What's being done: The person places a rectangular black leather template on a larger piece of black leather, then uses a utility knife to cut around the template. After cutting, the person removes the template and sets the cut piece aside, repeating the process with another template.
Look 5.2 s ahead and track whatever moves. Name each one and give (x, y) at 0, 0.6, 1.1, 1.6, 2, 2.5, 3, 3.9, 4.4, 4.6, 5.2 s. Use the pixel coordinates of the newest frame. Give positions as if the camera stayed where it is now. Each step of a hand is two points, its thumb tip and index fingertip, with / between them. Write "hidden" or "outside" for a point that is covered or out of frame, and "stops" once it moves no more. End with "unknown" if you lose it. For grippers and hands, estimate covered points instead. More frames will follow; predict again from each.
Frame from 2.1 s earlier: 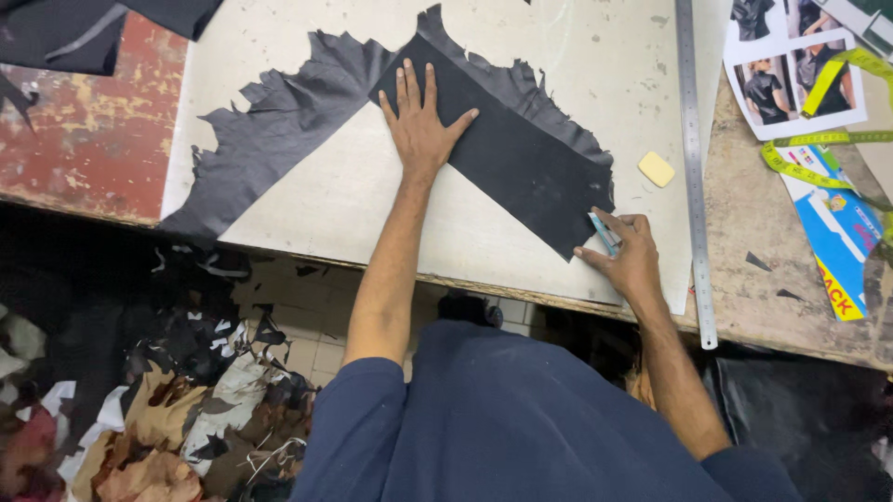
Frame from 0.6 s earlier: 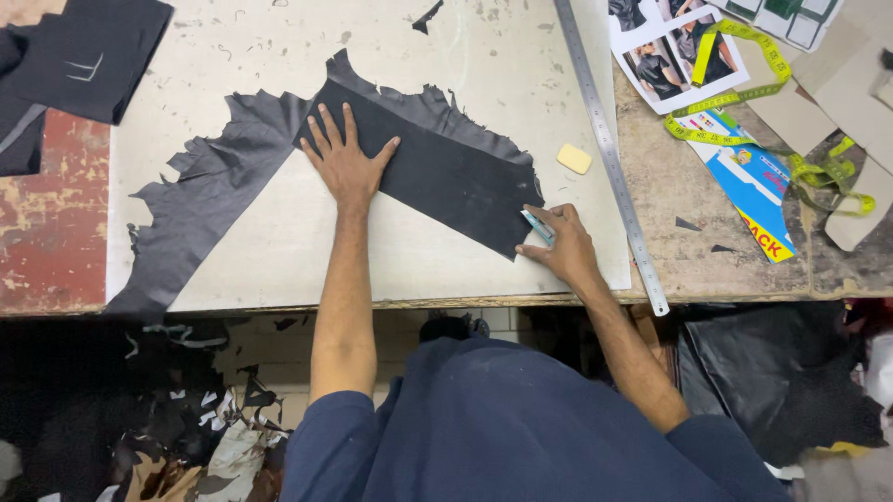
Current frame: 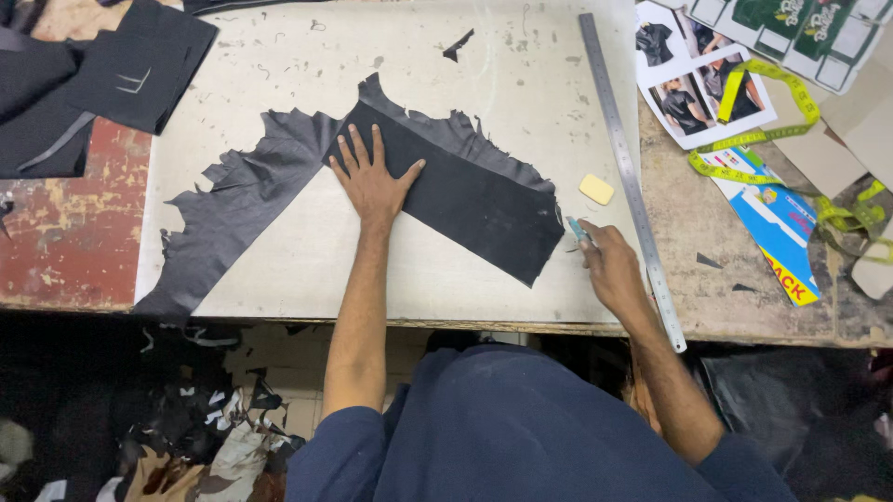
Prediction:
teal utility knife: (579, 231) (451, 111) (389, 103) hidden hidden hidden hidden hidden (533, 245) stops
narrow jagged black leather offcut: (458, 134) (458, 134) (458, 134) (458, 134) (458, 134) (458, 134) (458, 134) (451, 133) (411, 22) hidden hidden
left hand: (426, 163)/(373, 126) (436, 166)/(386, 125) (441, 174)/(390, 125) (440, 177)/(388, 128) (439, 175)/(386, 130) (432, 172)/(418, 115) (424, 170)/(410, 111) (422, 166)/(394, 90) (419, 168)/(371, 95) (417, 167)/(368, 94) (416, 163)/(361, 95)
right hand: (580, 242)/(579, 220) (447, 120)/(434, 104) (389, 113)/(377, 100) (412, 132)/(397, 119) (473, 164)/(457, 153) (465, 159)/(448, 147) (495, 177)/(474, 167) (521, 169)/(514, 166) (535, 253)/(530, 227) (537, 252)/(533, 224) (527, 267)/(528, 228)

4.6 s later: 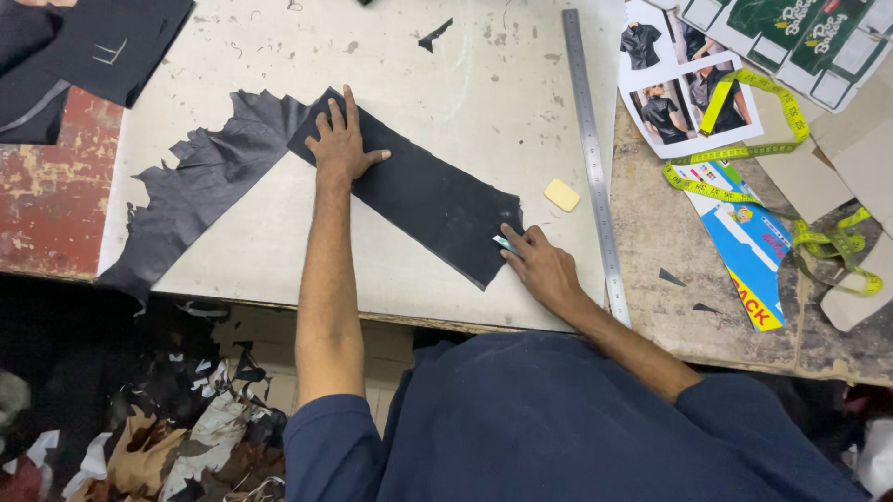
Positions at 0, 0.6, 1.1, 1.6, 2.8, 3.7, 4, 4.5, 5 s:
teal utility knife: (508, 245) (505, 246) (506, 247) (495, 191) (536, 156) (521, 240) (487, 174) (322, 124) (353, 106)
left hand: (395, 158)/(346, 80) (393, 154)/(336, 81) (483, 223)/(482, 204) (493, 237)/(489, 208) (492, 234)/(487, 198) (371, 171)/(347, 141) (377, 174)/(351, 143) (382, 177)/(354, 145) (383, 184)/(359, 154)
right hand: (505, 255)/(503, 226) (495, 269)/(500, 229) (495, 273)/(500, 231) (493, 198)/(492, 184) (541, 170)/(533, 157) (505, 253)/(516, 225) (488, 184)/(490, 164) (338, 131)/(320, 125) (358, 134)/(345, 133)

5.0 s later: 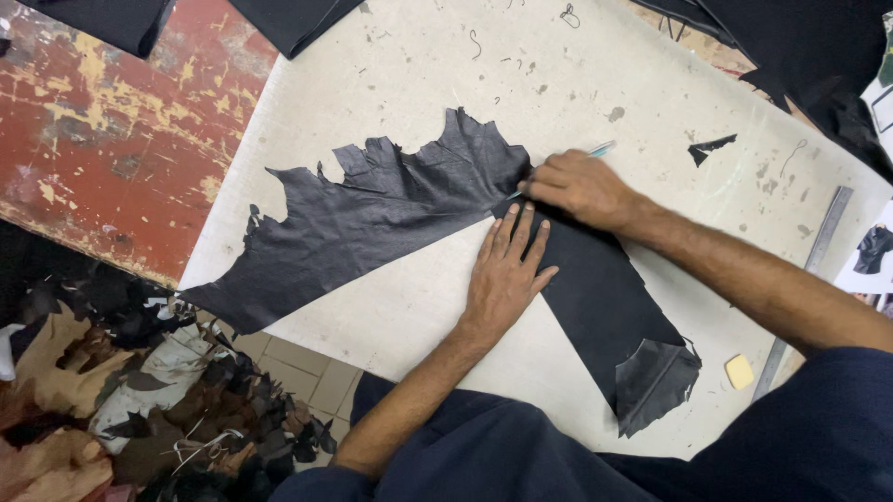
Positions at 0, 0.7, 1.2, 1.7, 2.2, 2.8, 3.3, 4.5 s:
teal utility knife: (565, 170) (501, 219) (501, 203) (694, 303) (718, 369) stops
matte black rectangular template: (597, 297) (594, 263) (585, 250) (561, 247) (557, 261) outside (548, 335) (539, 376)
glossy black rectangular leather panel: hidden (675, 399) (675, 399) (648, 388) (659, 395) hidden hidden (561, 327)
left hand: (556, 271)/(543, 226) (507, 175)/(541, 177) (508, 174)/(542, 179) (554, 162)/(569, 137) (573, 159)/(580, 144) outside (449, 268)/(447, 242) (603, 419)/(627, 380)
right hand: (545, 195)/(531, 187) (502, 228)/(505, 214) (503, 214)/(506, 203) (689, 306)/(697, 295) (660, 389)/(679, 363) (676, 466)/(676, 436) (623, 341)/(650, 317) (640, 361)/(649, 345)

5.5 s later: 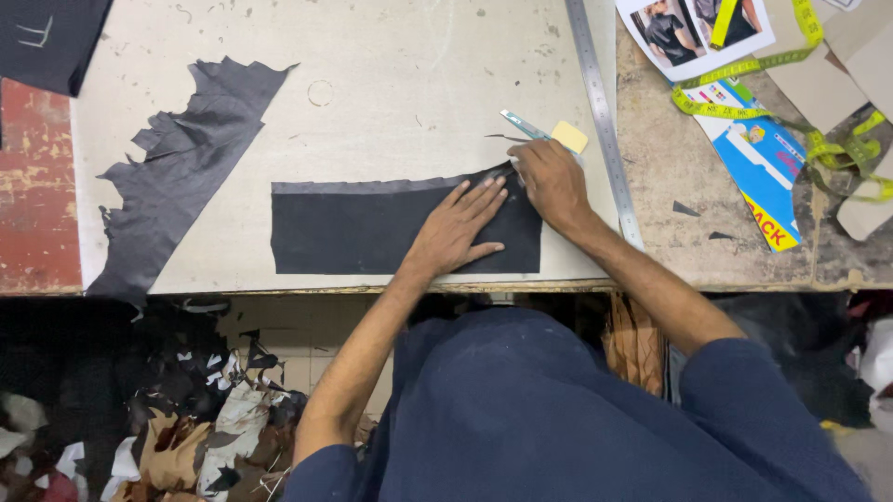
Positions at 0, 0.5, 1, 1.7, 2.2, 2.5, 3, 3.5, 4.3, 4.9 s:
teal utility knife: (534, 134) (534, 134) (534, 134) (534, 134) (534, 134) (534, 134) (532, 135) (518, 136) (512, 178) (555, 175)
left hand: (506, 250)/(505, 191) (499, 241)/(495, 178) (501, 250)/(499, 185) (488, 233)/(490, 190) (492, 234)/(494, 187) (491, 231)/(491, 188) (491, 227)/(490, 190) (492, 231)/(485, 195) (494, 234)/(485, 199) (491, 238)/(484, 203)
right hand: (516, 172)/(513, 160) (563, 263)/(538, 241) (558, 277)/(527, 260) (568, 274)/(531, 258) (563, 270)/(532, 258) (558, 269)/(531, 258) (528, 154)/(527, 131) (516, 135)/(516, 123) (481, 184)/(476, 173) (529, 181)/(514, 175)

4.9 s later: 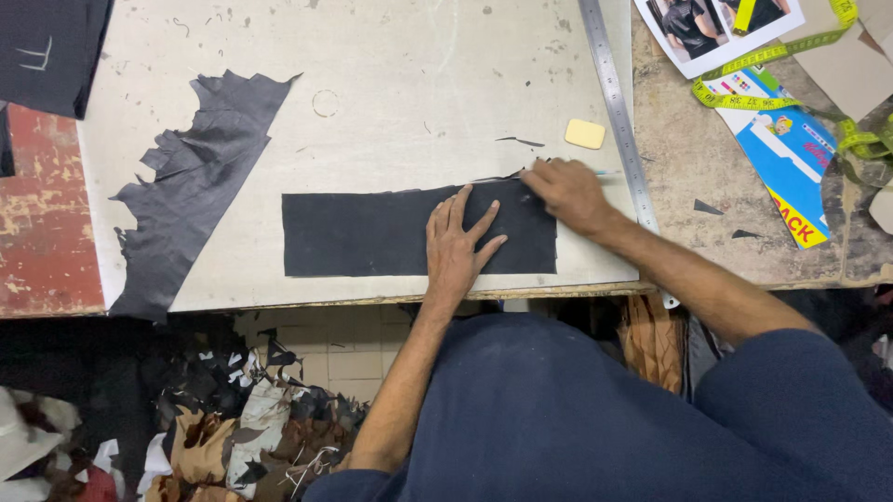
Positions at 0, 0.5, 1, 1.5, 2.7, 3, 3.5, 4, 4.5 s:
teal utility knife: (569, 174) (579, 156) (580, 145) (580, 145) (545, 126) (395, 227) (358, 211) (368, 209) (433, 198)
matte black rectangular template: (419, 230) (419, 230) (426, 230) (430, 245) hidden hidden hidden hidden hidden
glossy black rectangular leather panel: hidden hidden hidden (422, 196) (428, 232) (425, 235) (430, 235) (434, 237) (437, 239)
left hand: (505, 241)/(496, 205) (507, 235)/(498, 201) (440, 215)/(447, 183) (399, 254)/(399, 246) (319, 251)/(295, 222) (308, 215)/(278, 195) (309, 206)/(301, 208) (310, 211)/(301, 210) (309, 214)/(296, 214)
right hand: (542, 179)/(526, 174) (546, 151)/(541, 147) (541, 189)/(537, 172) (485, 241)/(476, 222) (549, 129)/(551, 120) (379, 209)/(384, 199) (338, 208)/(334, 200) (345, 214)/(337, 203) (404, 209)/(393, 199)

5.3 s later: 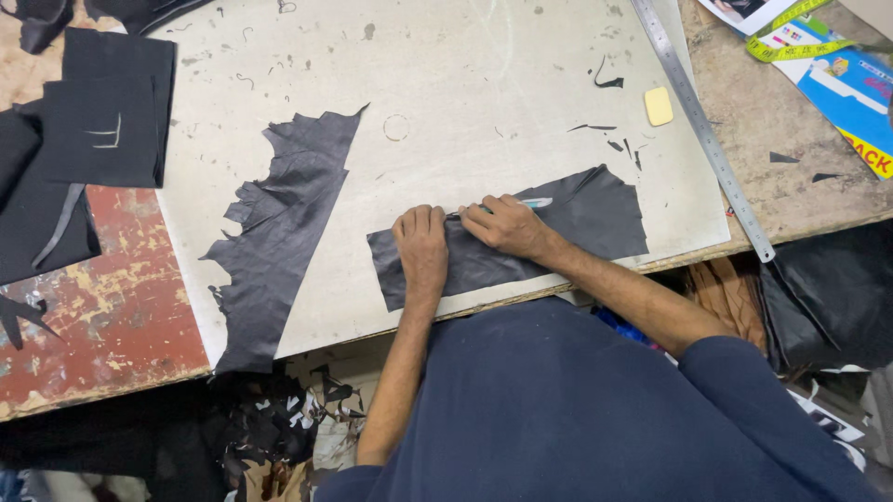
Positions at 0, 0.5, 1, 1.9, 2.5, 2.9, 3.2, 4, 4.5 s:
teal utility knife: (511, 206) (534, 212) (502, 210) (564, 189) (609, 175) (553, 196) (550, 194) (649, 114) (623, 97)
left hand: (440, 222)/(440, 212) (436, 220)/(436, 211) (435, 222)/(436, 212) (424, 228)/(423, 221) (331, 260)/(315, 259) (497, 218)/(451, 182) (492, 212)/(448, 182) (541, 240)/(501, 200) (459, 261)/(419, 223)
right hand: (472, 217)/(469, 211) (503, 220)/(487, 209) (476, 223)/(464, 213) (525, 209)/(514, 201) (569, 174)/(572, 175) (515, 204)/(504, 196) (514, 207)/(502, 198) (614, 125)/(604, 120) (573, 251)/(571, 192)

